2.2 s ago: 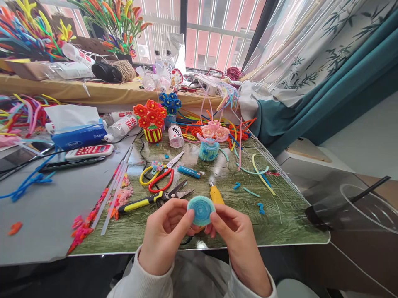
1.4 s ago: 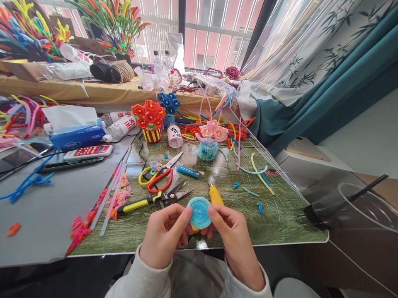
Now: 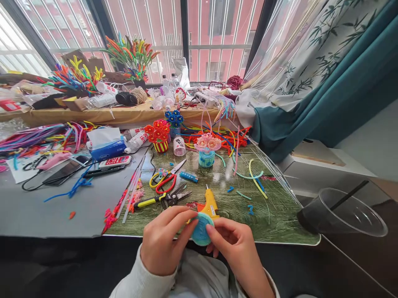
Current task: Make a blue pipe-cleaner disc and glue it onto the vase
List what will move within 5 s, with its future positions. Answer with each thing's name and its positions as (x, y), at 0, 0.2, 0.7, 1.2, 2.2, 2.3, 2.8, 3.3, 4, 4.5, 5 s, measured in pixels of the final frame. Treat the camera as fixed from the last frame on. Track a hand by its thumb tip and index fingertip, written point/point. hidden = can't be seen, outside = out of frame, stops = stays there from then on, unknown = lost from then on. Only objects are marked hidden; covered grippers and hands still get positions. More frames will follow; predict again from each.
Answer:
blue pipe-cleaner disc: (202, 229) (208, 226) (208, 205) (198, 195) stops
left hand: (193, 221)/(198, 217) (199, 218)/(203, 214) (203, 209)/(205, 202) (191, 198)/(193, 193) (172, 182)/(171, 186) (176, 183)/(178, 181) (190, 191)/(192, 187) (191, 195)/(191, 190) (184, 185)/(184, 187) (190, 194)/(192, 189) (192, 195)/(192, 192)
right hand: (204, 227)/(200, 234) (207, 225)/(201, 225) (205, 209)/(199, 210) (194, 196)/(190, 199) (201, 187)/(198, 195) (201, 187)/(197, 195) (197, 193)/(194, 194) (194, 195)/(192, 195) (199, 187)/(196, 194) (197, 192)/(194, 196) (196, 193)/(194, 197)

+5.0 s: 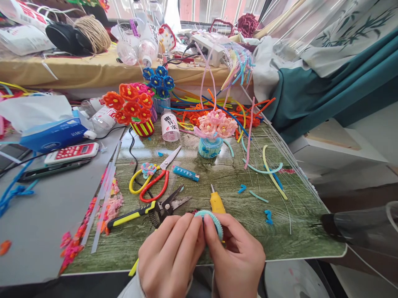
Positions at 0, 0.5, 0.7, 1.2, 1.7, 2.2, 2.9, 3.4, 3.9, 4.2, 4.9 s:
blue pipe-cleaner disc: (210, 223) (209, 222) (203, 217) (187, 223) (193, 236) (188, 237) (185, 240) (188, 240) (225, 221) (204, 231) (186, 261)
left hand: (199, 228)/(199, 222) (161, 206)/(161, 218) (150, 202)/(145, 205) (170, 231)/(172, 235) (155, 247)/(169, 245) (183, 241)/(186, 245) (179, 246)/(183, 251) (150, 261)/(161, 265) unknown
right hand: (204, 220)/(200, 225) (211, 210)/(205, 215) (214, 208)/(200, 213) (209, 220)/(194, 206) (198, 238)/(189, 248) (210, 230)/(195, 227) (188, 254)/(183, 245) (197, 245)/(194, 240) (237, 233)/(232, 223) (212, 243)/(208, 227) (208, 256)/(206, 231)

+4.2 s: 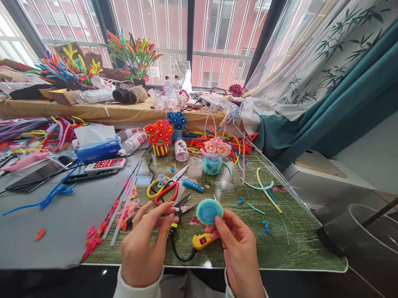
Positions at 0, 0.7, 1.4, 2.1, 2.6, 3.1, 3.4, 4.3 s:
blue pipe-cleaner disc: (210, 212) (197, 225) (196, 225) (201, 228) (203, 228) (204, 228) (204, 228) (197, 225)
left hand: (171, 217)/(172, 204) (190, 222)/(188, 210) (188, 221)/(190, 216) (184, 217)/(184, 223) (178, 215)/(182, 214) (180, 214)/(182, 217) (172, 211)/(174, 230) (192, 220)/(193, 225)
right hand: (215, 218)/(212, 212) (212, 226)/(211, 207) (196, 227)/(193, 230) (202, 223)/(198, 225) (205, 221)/(200, 226) (205, 221)/(200, 224) stops

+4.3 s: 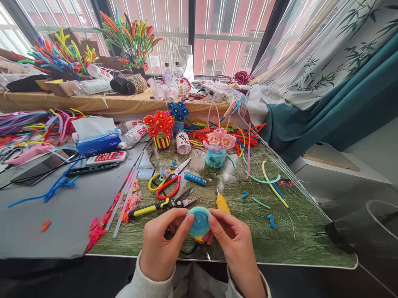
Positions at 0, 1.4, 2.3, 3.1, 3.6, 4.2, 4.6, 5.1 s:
blue pipe-cleaner disc: (199, 221) (206, 223) (201, 215) (206, 222) (204, 228) (205, 218) (208, 214) (204, 215)
left hand: (193, 216)/(194, 220) (203, 218)/(204, 223) (195, 217)/(199, 215) (204, 222)/(206, 221) (206, 222)/(206, 226) (198, 218)/(198, 215) (197, 223)/(206, 224) (202, 218)/(198, 205)
right hand: (207, 219)/(201, 218) (211, 218)/(207, 224) (222, 212)/(208, 231) (213, 218)/(208, 224) (208, 222)/(205, 220) (214, 217)/(211, 216) (219, 215)/(208, 225) (207, 220)/(205, 222)

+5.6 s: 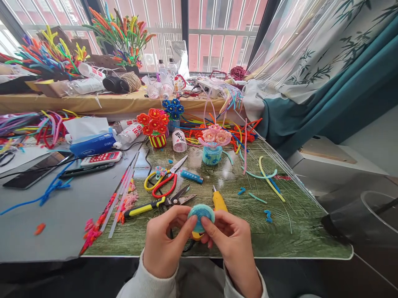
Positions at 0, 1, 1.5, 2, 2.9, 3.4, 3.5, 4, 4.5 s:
right hand: (200, 219)/(199, 224) (199, 219)/(199, 220) (197, 221)/(196, 222) (202, 215)/(199, 216) stops

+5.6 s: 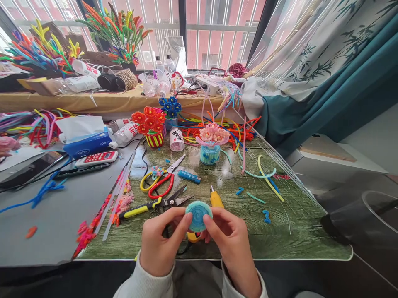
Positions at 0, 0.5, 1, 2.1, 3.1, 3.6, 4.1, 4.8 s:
blue pipe-cleaner disc: (199, 216) (204, 218) (272, 206) (250, 218) (239, 215) (235, 211) stops
yellow hot glue gun: (216, 200) (216, 200) (217, 216) (196, 180) (198, 183) (198, 182) (205, 183) (202, 185)
blue lighter: (189, 176) (189, 176) (189, 176) (176, 170) (176, 168) (176, 168) (176, 168) hidden
left hand: (193, 217)/(194, 218) (201, 218)/(200, 219) (208, 228)/(207, 214) (192, 191)/(188, 186) (231, 227)/(235, 220) (195, 194)/(191, 188) (199, 194)/(198, 188) (180, 174)/(179, 171)
right hand: (202, 215)/(198, 217) (212, 210)/(204, 223) (266, 210)/(260, 207) (246, 213)/(241, 209) (276, 191)/(271, 184) (237, 188)/(239, 190) (247, 187)/(248, 193) (241, 196)/(240, 196)

